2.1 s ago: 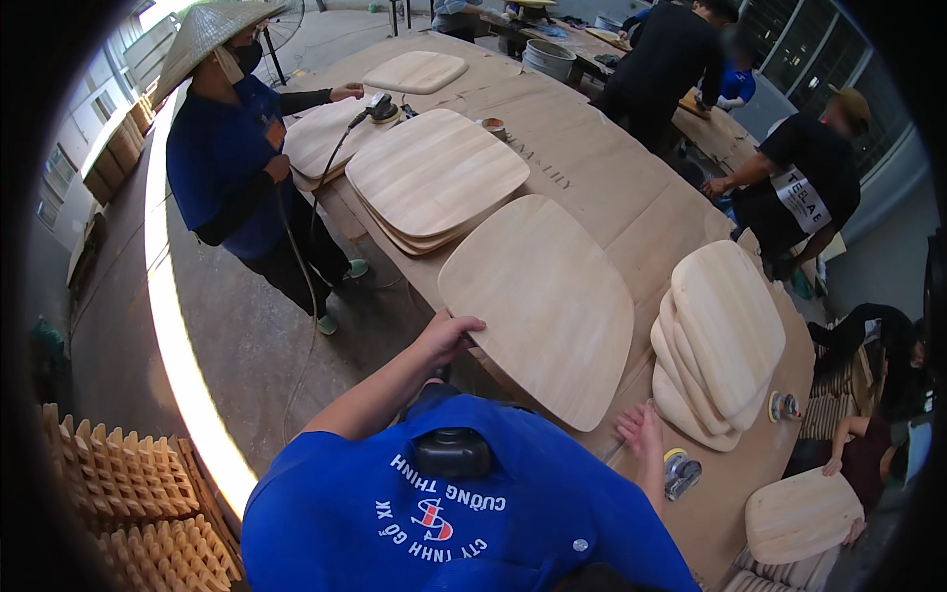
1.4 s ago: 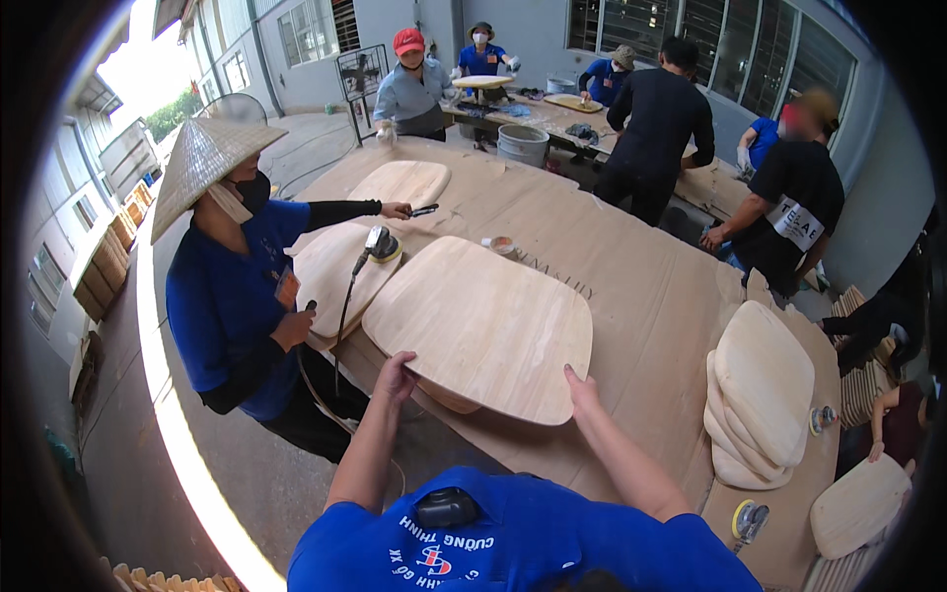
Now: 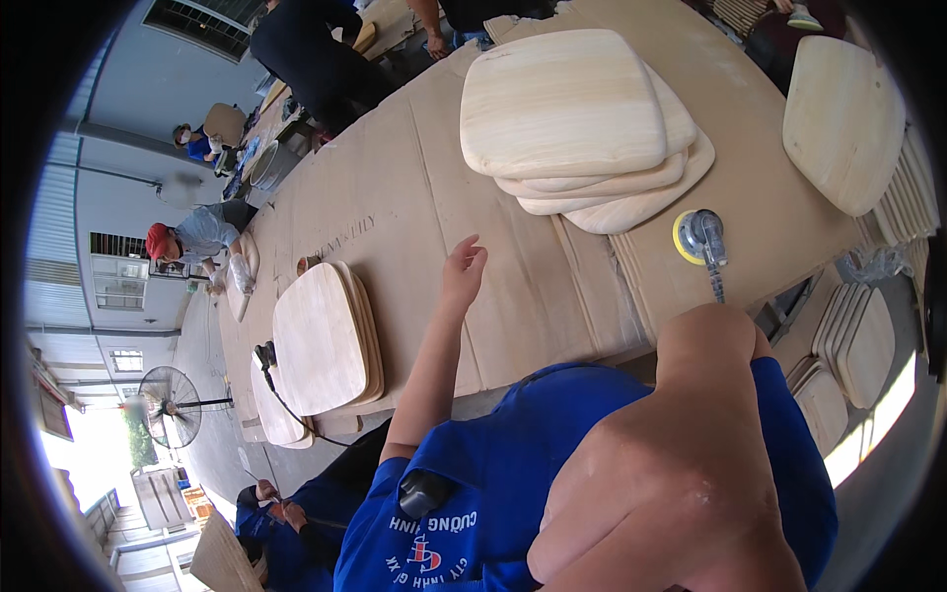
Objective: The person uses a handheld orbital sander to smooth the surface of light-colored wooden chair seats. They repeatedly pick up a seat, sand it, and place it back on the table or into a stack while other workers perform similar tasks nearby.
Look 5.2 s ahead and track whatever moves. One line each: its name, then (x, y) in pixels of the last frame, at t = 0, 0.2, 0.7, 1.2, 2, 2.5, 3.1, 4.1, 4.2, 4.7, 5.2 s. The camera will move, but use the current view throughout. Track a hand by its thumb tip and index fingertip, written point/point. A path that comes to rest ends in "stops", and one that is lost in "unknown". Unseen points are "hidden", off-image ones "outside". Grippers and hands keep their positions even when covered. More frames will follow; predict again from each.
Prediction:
light wooden chair seat: (562, 104) (562, 104) (558, 109) (559, 155) (400, 293) (327, 334) (393, 336) (486, 318) stops
left hand: (486, 254)/(478, 240) (500, 221)/(482, 214) (496, 145)/(482, 162) (522, 219)/(518, 221) (325, 375)/(306, 356) (316, 368)/(296, 343) (332, 439)/(356, 424) (474, 346)/(448, 324) (486, 335)/(459, 312) (534, 246)/(529, 218) (521, 231)/(494, 213)

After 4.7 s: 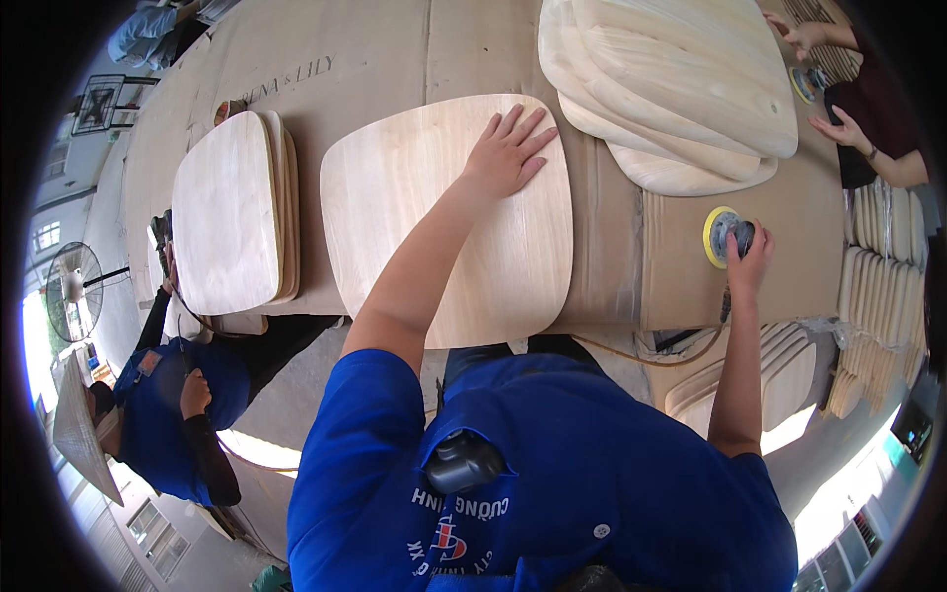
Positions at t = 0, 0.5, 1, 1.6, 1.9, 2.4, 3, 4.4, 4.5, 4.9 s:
orbital sander with yellow pad: (728, 238) (727, 237) (726, 236) (729, 235) (731, 232) (727, 241) (527, 261) (516, 267) (530, 246) (507, 314)
left hand: (540, 157)/(547, 122) (529, 133)/(501, 98) (521, 190)/(537, 156) (560, 244)/(575, 206) (514, 291)/(531, 252) (525, 335)/(546, 301) (443, 471)/(439, 461) (447, 463)/(446, 458) (424, 454)/(424, 449) (368, 438)/(366, 438)
right hand: (732, 234)/(755, 218) (726, 233)/(750, 216) (728, 232)/(750, 214) (728, 230)/(756, 212) (729, 231)/(758, 210) (727, 245)/(746, 208) (560, 273)/(510, 250) (544, 281)/(502, 248) (551, 263)/(518, 222) (528, 324)/(487, 320)

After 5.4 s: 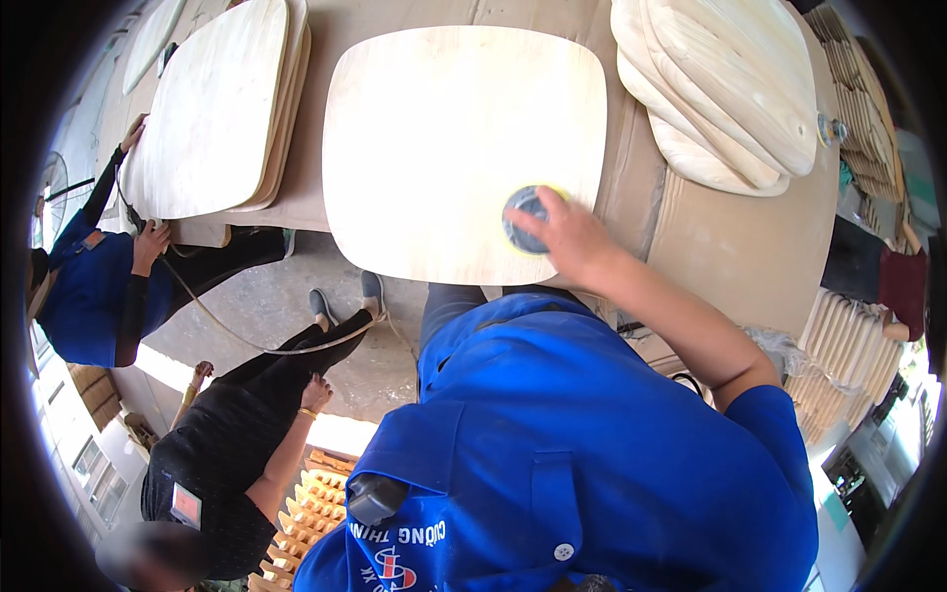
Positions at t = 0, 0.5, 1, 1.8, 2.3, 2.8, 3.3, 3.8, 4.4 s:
light wooden chair seat: (465, 154) (465, 154) (465, 154) (445, 154) (448, 145) (447, 143) (442, 151) (451, 149) (455, 145)
orbital sander with yellow pad: (533, 218) (539, 200) (524, 85) (457, 129) (359, 86) (327, 212) (467, 51) (513, 264) (706, 260)
left hand: (327, 396)/(324, 395) (334, 334)/(331, 334) (360, 333)/(356, 329) (388, 247)/(381, 250) (380, 247)/(380, 243) (365, 251)/(386, 248) (392, 235)/(393, 229) (382, 235)/(380, 226) (355, 216)/(342, 216)
right hand: (555, 230)/(509, 214) (562, 220)/(523, 184) (531, 96)/(515, 51) (494, 126)/(465, 82) (396, 81)/(363, 63) (363, 208)/(329, 205) (486, 51)/(468, 6) (559, 264)/(516, 231) (706, 262)/(726, 224)

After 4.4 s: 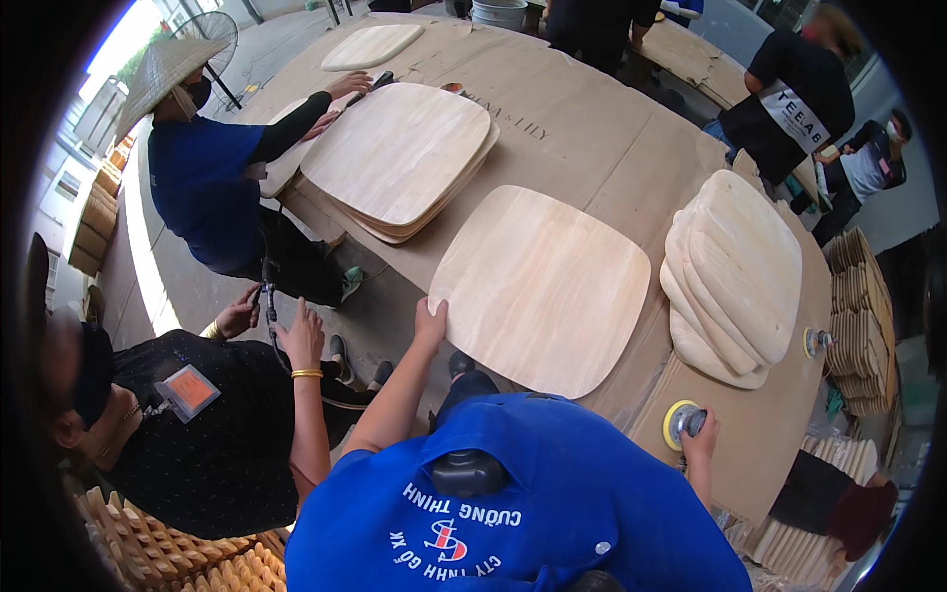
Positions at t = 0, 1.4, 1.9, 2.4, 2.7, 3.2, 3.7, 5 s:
light wooden chair seat: (540, 292) (561, 249) (492, 221) (415, 166) (402, 150) stops
light wooden chair seat: (747, 263) (747, 263) (747, 263) (747, 263) (747, 263) (747, 263) (746, 268) (692, 299)
orbital sander with yellow pad: (685, 425) (708, 430) stops
left hand: (444, 302)/(431, 298) (524, 253)/(502, 191) (394, 237)/(382, 214) (332, 183)/(328, 181) (377, 168)/(357, 160) (519, 248)/(512, 211) (685, 269)/(666, 244) (641, 280)/(638, 288)
right hand: (684, 436)/(707, 406) (616, 310)/(584, 311) (591, 259)/(587, 261) (504, 186)/(513, 194) (496, 228)/(494, 224) (552, 331)/(546, 328) (768, 365)/(784, 364) (758, 371)/(742, 370)

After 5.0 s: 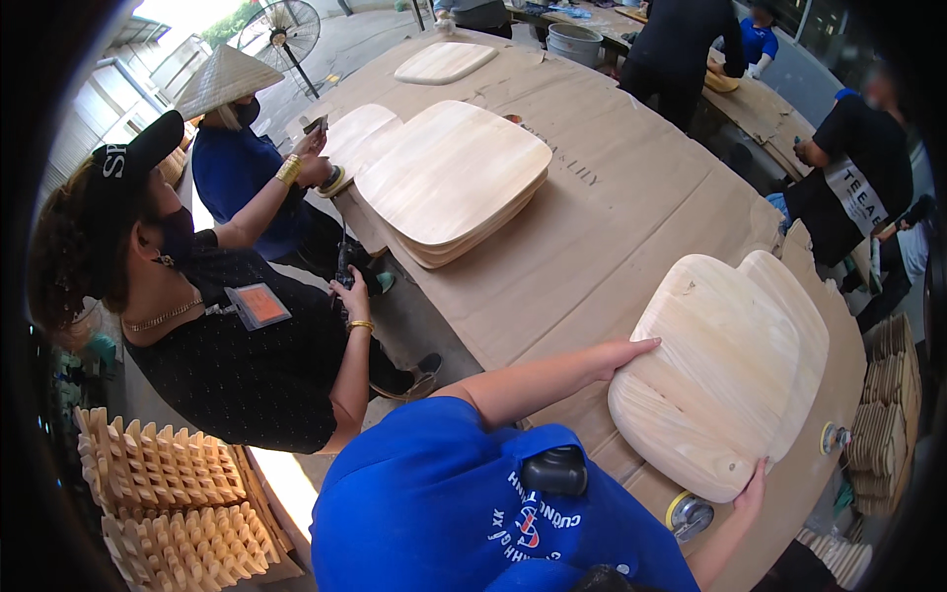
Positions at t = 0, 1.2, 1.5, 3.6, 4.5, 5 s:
light wooden chair seat: (710, 373) (565, 270) (567, 267) (565, 357) stops
left hand: (658, 345)/(656, 352) (448, 306)/(448, 279) (452, 298)/(452, 264) (461, 344)/(462, 338) (612, 347)/(621, 318) (590, 300)/(576, 270)
right hand: (764, 460)/(750, 455) (617, 362)/(638, 347) (622, 311)/(636, 303) (626, 426)/(626, 418) (624, 474)/(627, 473) (629, 471)/(634, 468)

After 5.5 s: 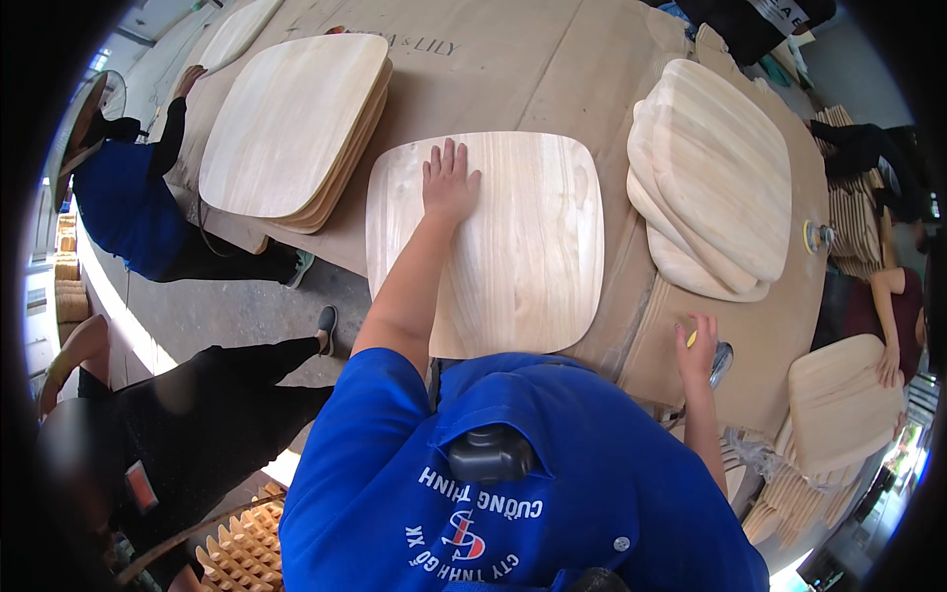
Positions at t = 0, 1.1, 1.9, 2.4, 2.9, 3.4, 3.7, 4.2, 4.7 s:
orbital sander with yellow pad: (712, 360) (590, 226) (437, 199) (446, 181) (437, 191) (435, 197) (440, 248) (441, 227) (426, 193)
left hand: (477, 175)/(459, 146) (443, 280)/(429, 245) (451, 279)/(420, 244) (451, 279)/(418, 244) (452, 278)/(419, 244) (444, 273)/(413, 243) (443, 273)/(412, 242) (444, 274)/(409, 242) (424, 273)/(397, 246)
right hand: (675, 331)/(687, 315) (602, 236)/(603, 193) (462, 211)/(438, 176) (474, 185)/(448, 161) (464, 191)/(439, 172) (464, 199)/(439, 175) (468, 250)/(439, 225) (467, 230)/(441, 205) (450, 196)/(428, 169)

